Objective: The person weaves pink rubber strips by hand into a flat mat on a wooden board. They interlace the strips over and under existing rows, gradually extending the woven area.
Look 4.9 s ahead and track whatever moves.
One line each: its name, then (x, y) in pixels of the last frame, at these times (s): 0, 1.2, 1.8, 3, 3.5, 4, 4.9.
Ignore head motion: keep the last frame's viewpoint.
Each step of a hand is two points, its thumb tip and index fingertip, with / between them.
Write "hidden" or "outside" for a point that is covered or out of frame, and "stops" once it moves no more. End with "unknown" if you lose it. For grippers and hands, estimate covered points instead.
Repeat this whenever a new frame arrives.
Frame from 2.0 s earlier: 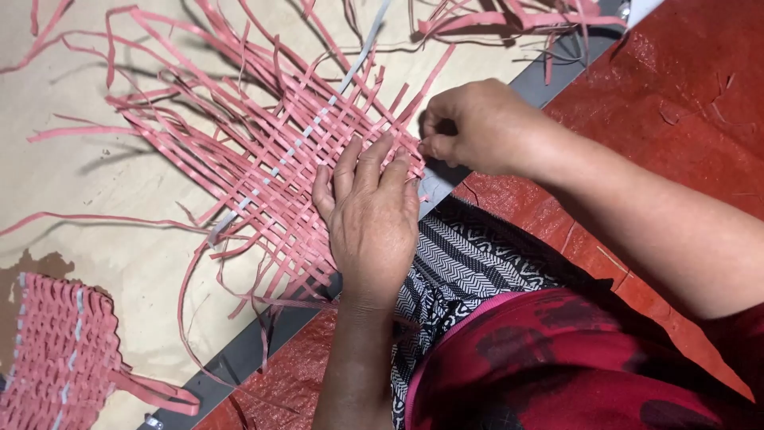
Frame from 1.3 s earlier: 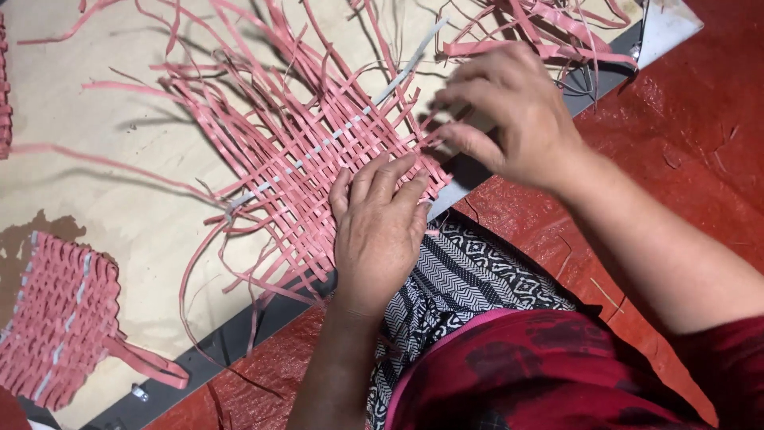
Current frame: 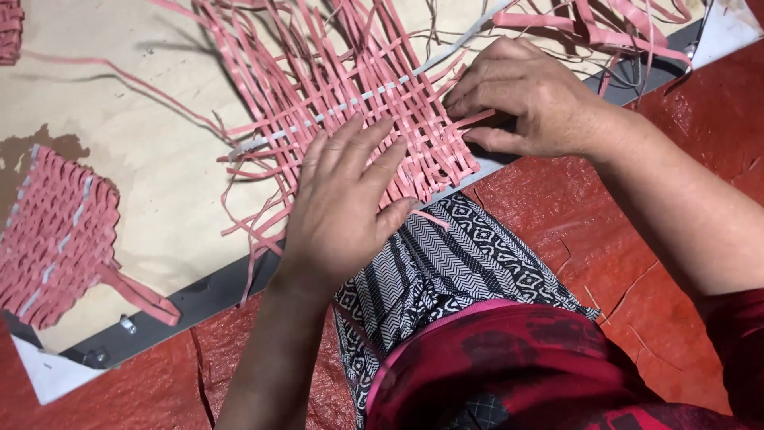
unfinished pink woven mat: (349, 134) (353, 136) (345, 152) (345, 152) (345, 152) (345, 152) (334, 129)
left hand: (415, 199)/(402, 134) (463, 218)/(447, 160) outside unknown
right hand: (459, 139)/(454, 114) (550, 110)/(561, 82) (511, 175)/(533, 134) (434, 195)/(457, 148) (444, 189)/(465, 156) (452, 195)/(470, 157) (461, 177)/(461, 151)

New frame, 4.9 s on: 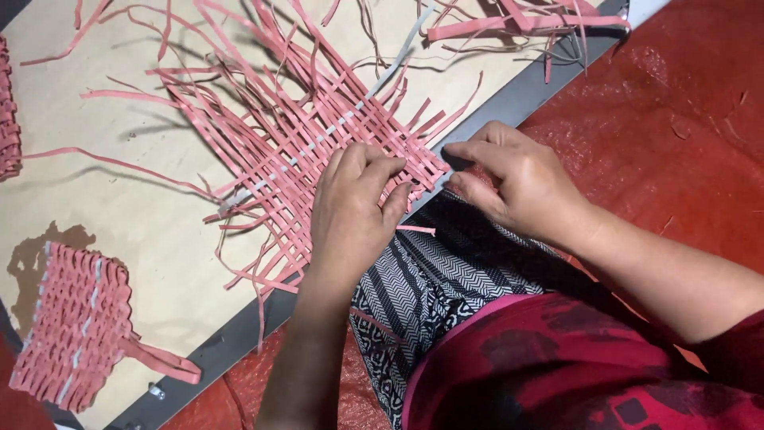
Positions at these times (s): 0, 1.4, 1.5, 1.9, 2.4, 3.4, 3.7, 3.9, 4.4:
left hand: (405, 187)/(399, 165) (396, 184)/(400, 149) (395, 191)/(394, 146) (405, 181)/(386, 149) (400, 183)/(390, 157) stops
right hand: (456, 176)/(450, 151) (448, 170)/(418, 173) (449, 168)/(415, 166) (426, 141)/(430, 140) (414, 142)/(425, 140) (416, 147)/(415, 136) (416, 131)/(416, 133) (412, 130)/(414, 129) (408, 154)/(409, 140)

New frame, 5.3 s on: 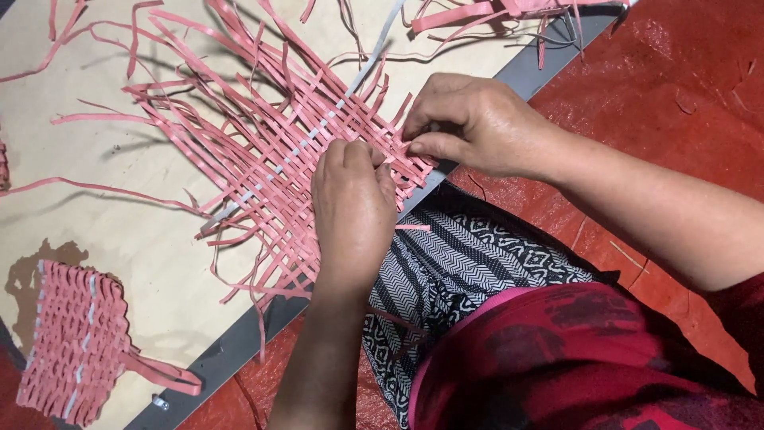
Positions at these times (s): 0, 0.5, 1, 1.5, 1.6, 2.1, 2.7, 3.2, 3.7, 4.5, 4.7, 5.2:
unfinished pink woven mat: (315, 166) (312, 174) (317, 171) (311, 177) (309, 179) (309, 176) (309, 176) (303, 181) (306, 178) (312, 172) stops
left hand: (379, 167)/(374, 162) (367, 180)/(367, 180) (359, 189)/(355, 173) (364, 207)/(359, 185) (363, 196)/(359, 183) (353, 201)/(358, 187) (347, 177)/(332, 176) (363, 186)/(357, 167) (370, 189)/(353, 157) (355, 201)/(355, 163) (356, 202)/(356, 164) (359, 198)/(367, 173)
right hand: (407, 151)/(407, 139) (410, 165)/(402, 140) (405, 161)/(381, 139) (405, 163)/(384, 141) (406, 163)/(383, 140) (402, 144)/(389, 141) (377, 175)/(353, 142) (381, 142)/(398, 159) (395, 152)/(408, 155) (394, 157)/(400, 153) (388, 158)/(409, 148) (378, 159)/(401, 152)

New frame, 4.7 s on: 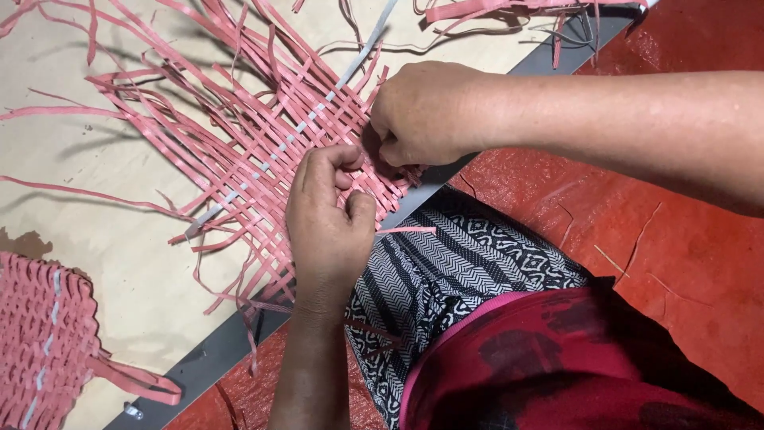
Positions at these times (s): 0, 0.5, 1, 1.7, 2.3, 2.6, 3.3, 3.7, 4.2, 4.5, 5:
unfinished pink woven mat: (307, 167) (308, 166) (308, 169) (301, 168) (295, 170) (292, 171) (290, 171) (293, 174) (289, 173) (284, 168) (291, 165)
left hand: (354, 201)/(356, 160) (357, 197)/(367, 170) (361, 195)/(357, 163) (383, 213)/(354, 171) (383, 215)/(353, 174) (383, 211)/(353, 178) (335, 165)/(337, 167) (314, 194)/(317, 203) (326, 196)/(318, 199) (322, 173)/(316, 177) (353, 198)/(338, 178)
right hand: (388, 155)/(411, 145) (377, 156)/(401, 149) (392, 161)/(393, 159) (399, 139)/(395, 141) (378, 158)/(374, 149) (383, 173)/(386, 152) (375, 176)/(380, 148) (379, 158)/(377, 144) (374, 156)/(373, 135) (356, 176)/(331, 168) (346, 159)/(369, 168)

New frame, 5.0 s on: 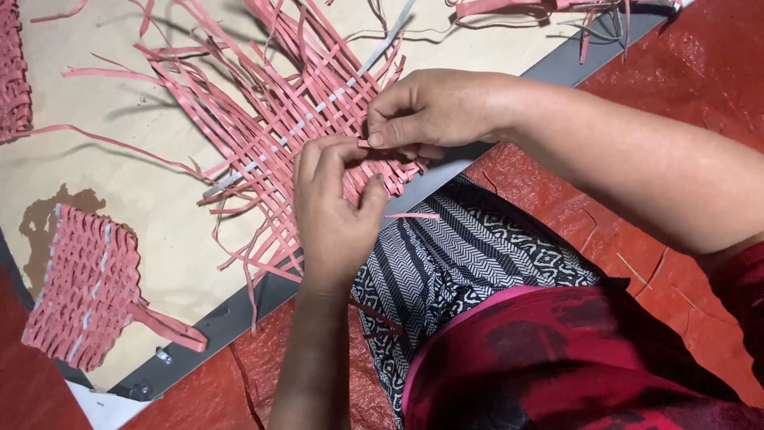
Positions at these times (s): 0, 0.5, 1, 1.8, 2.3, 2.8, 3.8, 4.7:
left hand: (374, 178)/(361, 158) (377, 181)/(363, 152) (373, 177)/(362, 155) (365, 182)/(371, 176) (368, 179)/(370, 175) (361, 161)/(348, 160) (354, 165)/(350, 161) (352, 166)/(350, 161)
right hand: (370, 142)/(391, 152) (390, 155)/(402, 155) (396, 155)/(414, 148) (391, 146)/(404, 138) (396, 147)/(404, 145) (392, 148)/(397, 151) (404, 167)/(396, 157) (398, 168)/(396, 160)

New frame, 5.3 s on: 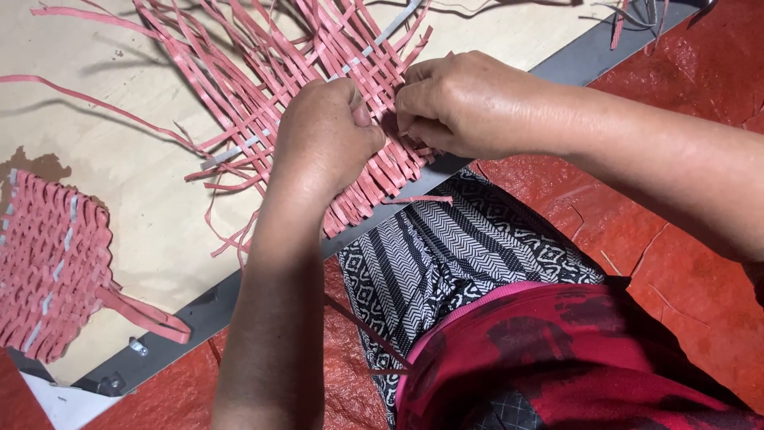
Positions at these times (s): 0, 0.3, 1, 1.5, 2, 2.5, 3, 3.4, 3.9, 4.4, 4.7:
left hand: (368, 137)/(358, 135) (365, 136)/(356, 126) (375, 133)/(378, 106) (373, 136)/(374, 122) (369, 138)/(371, 124) (368, 140)/(375, 137) (370, 138)/(375, 133) (361, 142)/(368, 142) (378, 157)/(376, 136) (378, 149)/(363, 142) (371, 139)/(359, 142)
right hand: (415, 129)/(407, 130) (410, 130)/(415, 128) (410, 122)/(404, 125) (403, 131)/(399, 128) (417, 129)/(428, 121) (424, 121)/(425, 120) (400, 136)/(405, 128) (400, 139)/(394, 118) (409, 136)/(401, 139) (404, 134)/(396, 124) (414, 143)/(397, 117)

